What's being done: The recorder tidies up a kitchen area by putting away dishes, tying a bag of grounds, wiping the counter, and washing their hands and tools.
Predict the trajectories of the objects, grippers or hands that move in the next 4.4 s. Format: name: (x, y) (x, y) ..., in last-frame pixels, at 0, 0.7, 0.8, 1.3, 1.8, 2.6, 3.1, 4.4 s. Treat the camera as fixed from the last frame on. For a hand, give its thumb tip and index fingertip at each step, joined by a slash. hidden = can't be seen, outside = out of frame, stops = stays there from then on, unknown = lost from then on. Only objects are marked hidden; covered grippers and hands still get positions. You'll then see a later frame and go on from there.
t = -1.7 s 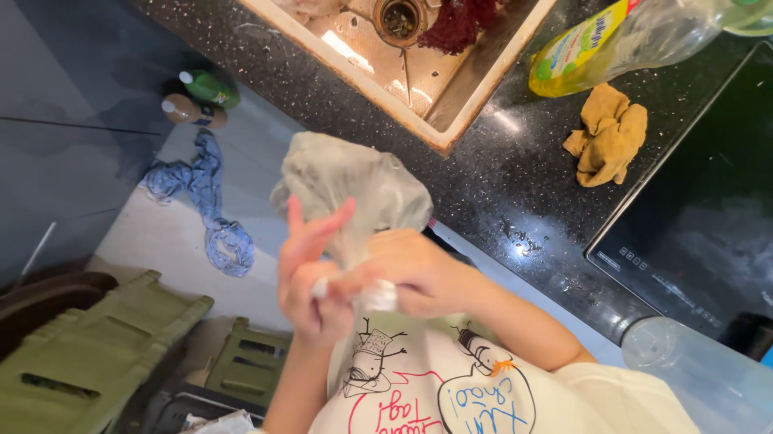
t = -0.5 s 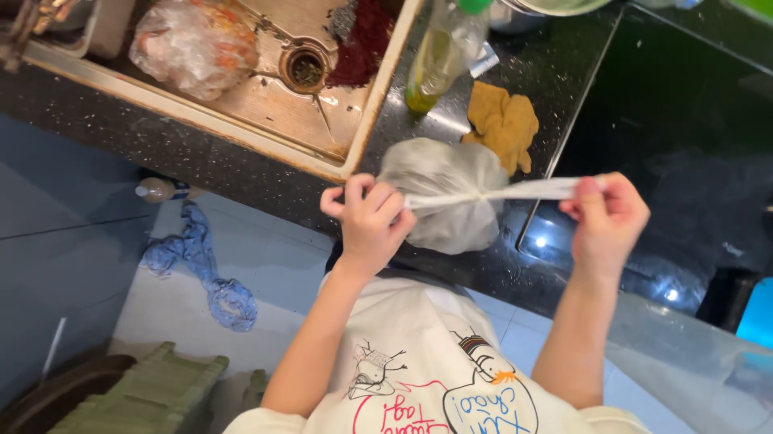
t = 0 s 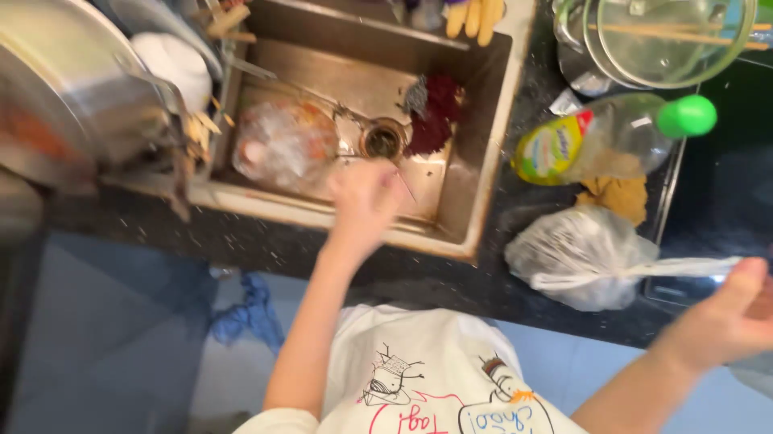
translucent plastic bag of grounds: (580, 257) (561, 241) stops
metal faucet spray head: hidden hidden hidden hidden hidden (369, 68) hidden (380, 141)
left hand: (410, 187)/(399, 170) (365, 94)/(346, 56) (388, 115)/(394, 106) (391, 142)/(394, 142) (394, 134)/(402, 138) (338, 143)/(344, 146) (316, 139)/(320, 137) (318, 136)/(323, 137)
right hand: (722, 259)/(738, 256) (396, 118)/(390, 108) (414, 110)/(400, 120) (392, 96)/(394, 76) (420, 66)/(449, 34) (344, 83)/(362, 64) unknown

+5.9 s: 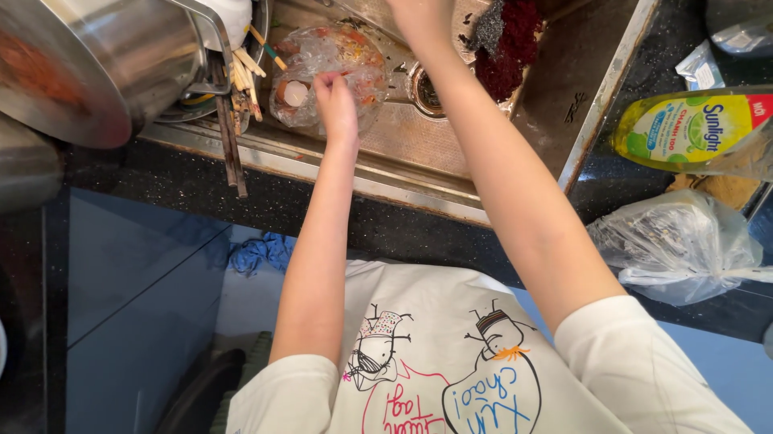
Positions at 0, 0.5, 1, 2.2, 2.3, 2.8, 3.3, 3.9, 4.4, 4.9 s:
Sunlight dish soap bottle with green cap: (710, 131) (710, 131) (710, 131) (710, 131) (710, 131) (710, 131) (710, 131) (710, 131) (726, 152) (599, 159)
metal faucet spray head: hidden hidden (434, 14) (481, 76) (483, 72) (477, 93) (492, 79) hidden hidden hidden
left hand: (338, 78)/(340, 76) (350, 82)/(351, 80) (343, 82)/(344, 79) (463, 17)/(469, 13) (454, 1)/outside outside (413, 31)/(435, 33) (508, 113)/(519, 104) (737, 222)/outside (645, 207)/(653, 119)

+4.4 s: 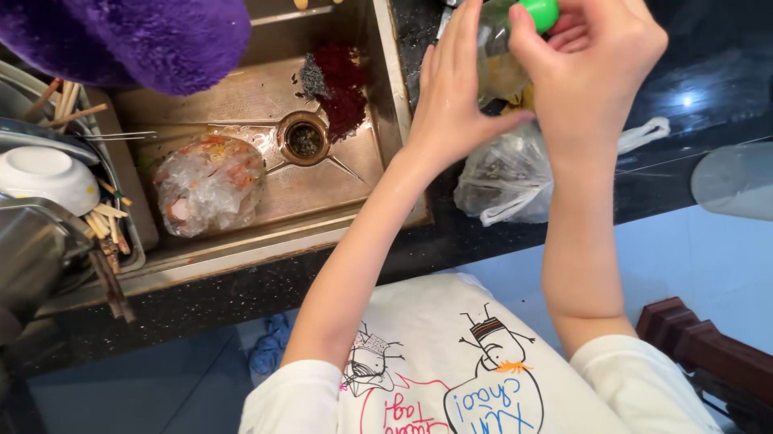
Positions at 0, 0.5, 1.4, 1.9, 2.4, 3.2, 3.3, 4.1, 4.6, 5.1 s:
Sunlight dish soap bottle with green cap: (505, 54) (406, 118) (416, 100) (396, 113) (354, 136) (475, 41) (432, 53) stops
left hand: (523, 111)/(470, 2) (437, 141)/(365, 77) (280, 144)/(328, 134) (281, 145)/(311, 138) (315, 152)/(318, 133) (311, 122)/(347, 118) (307, 124)/(348, 117) (292, 128)/(311, 111) (325, 140)/(345, 127) (324, 135)/(334, 153)
right hand: (526, 24)/(549, 4) (414, 169)/(414, 58) (433, 119)/(373, 90) (431, 126)/(374, 96) (409, 147)/(366, 103) (490, 85)/(580, 6) (547, 108)/(641, 55) (317, 148)/(317, 122) (339, 98)/(342, 124) (303, 190)/(301, 147)

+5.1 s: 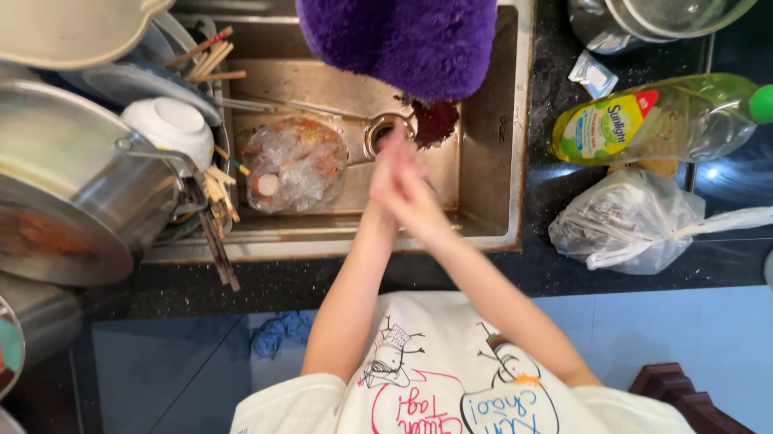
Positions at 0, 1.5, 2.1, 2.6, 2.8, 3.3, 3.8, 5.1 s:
left hand: (396, 137)/(400, 157) (358, 153)/(380, 130) (363, 130)/(373, 116) (458, 187)/(445, 154) (422, 167)/(439, 151) (404, 128)/(413, 123) (414, 149)/(406, 130) (370, 104)/(378, 120)
right hand: (377, 189)/(381, 146) (402, 142)/(387, 124) (389, 167)/(381, 165) (422, 118)/(415, 146) (425, 119)/(404, 124) (412, 132)/(405, 140) (423, 191)/(418, 144) (385, 172)/(382, 152)

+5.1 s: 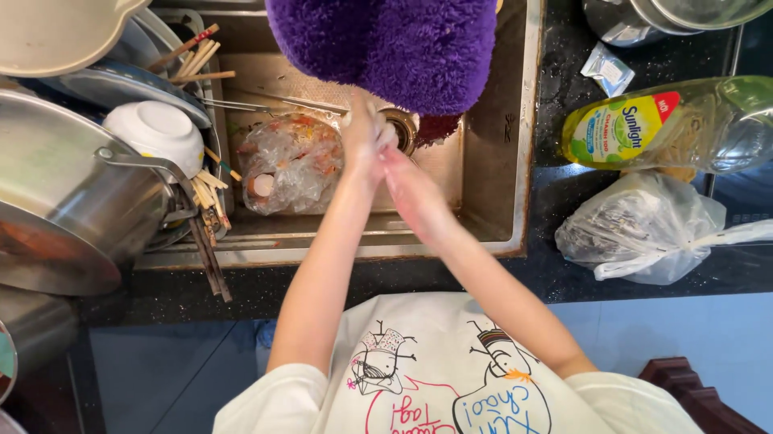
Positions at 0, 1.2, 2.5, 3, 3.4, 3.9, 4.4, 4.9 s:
left hand: (371, 94)/(379, 111) (403, 119)/(380, 87) (418, 129)/(398, 123) (408, 114)/(413, 99) (412, 141)/(398, 138) (431, 110)/(428, 100) (390, 106)/(402, 95) (452, 163)/(417, 151)
right hand: (384, 166)/(382, 145) (404, 117)/(396, 109) (398, 130)/(400, 134) (398, 143)/(394, 136) (390, 115)/(395, 115) (434, 120)/(428, 114) (399, 125)/(392, 120) (368, 93)/(378, 101)

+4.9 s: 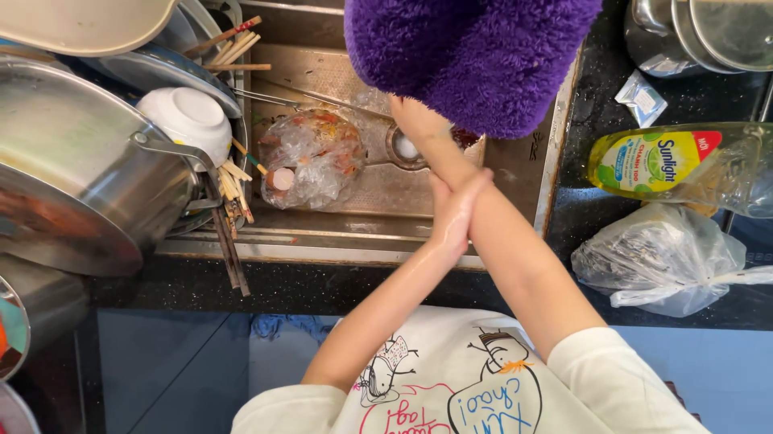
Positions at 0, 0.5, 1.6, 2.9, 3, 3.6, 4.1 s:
left hand: (482, 169)/(442, 153) (457, 97)/(460, 90) (468, 148)/(425, 142) (402, 35)/(407, 23) (401, 62)/(398, 59) (422, 165)/(413, 133) (445, 177)/(418, 125)
right hand: (395, 87)/(403, 96) (452, 142)/(456, 129) (407, 116)/(409, 120) (443, 126)/(432, 132) (431, 151)/(443, 153) (430, 172)/(431, 143) (433, 166)/(424, 132)

